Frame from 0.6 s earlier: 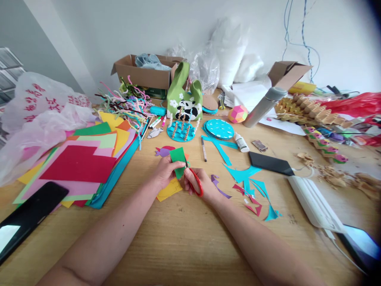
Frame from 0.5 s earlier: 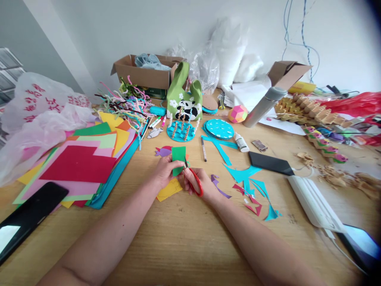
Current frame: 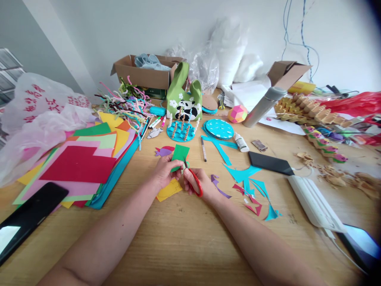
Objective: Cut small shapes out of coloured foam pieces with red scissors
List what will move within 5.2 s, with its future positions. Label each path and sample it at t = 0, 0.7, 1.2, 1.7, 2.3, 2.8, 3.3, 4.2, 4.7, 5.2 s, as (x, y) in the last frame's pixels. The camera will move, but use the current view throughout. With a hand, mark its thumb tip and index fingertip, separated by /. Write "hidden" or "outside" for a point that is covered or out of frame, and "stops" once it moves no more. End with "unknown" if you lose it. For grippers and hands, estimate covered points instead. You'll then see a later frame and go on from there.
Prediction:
left hand: (185, 163)/(181, 164) (185, 163)/(180, 164) (184, 162)/(181, 166) (185, 161)/(183, 165) (185, 159)/(182, 160) (186, 160)/(186, 160) (185, 162)/(184, 160) (182, 156)/(179, 157) stops

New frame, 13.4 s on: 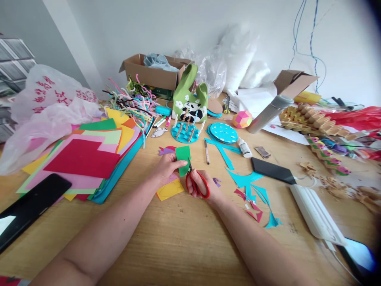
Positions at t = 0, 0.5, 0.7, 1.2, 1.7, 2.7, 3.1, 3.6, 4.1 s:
right hand: (189, 169)/(190, 189) (189, 169)/(190, 189) (189, 169)/(190, 188) (188, 169)/(190, 189) (187, 170)/(189, 189) (185, 171)/(189, 188) stops

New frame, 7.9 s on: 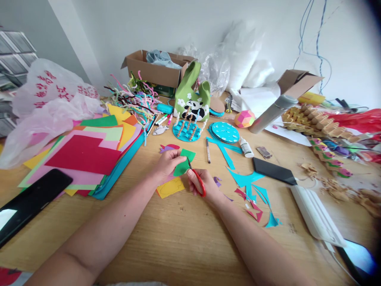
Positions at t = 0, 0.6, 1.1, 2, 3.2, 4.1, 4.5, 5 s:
small green foam piece: (185, 162) (184, 164) (185, 163) (187, 165) (188, 166) (189, 161) (191, 163) (192, 164)
left hand: (188, 158)/(188, 159) (189, 160)/(188, 160) (188, 158)/(186, 158) (190, 160)/(187, 159) (190, 155)/(184, 155) (187, 155)/(180, 154) (188, 157)/(181, 155) (190, 159)/(184, 159)
right hand: (183, 171)/(191, 186) (184, 171)/(190, 187) (184, 170)/(191, 186) (187, 167)/(190, 184) (187, 168)/(190, 185) (200, 165)/(190, 186) (183, 183)/(189, 185) (181, 179)/(190, 187)

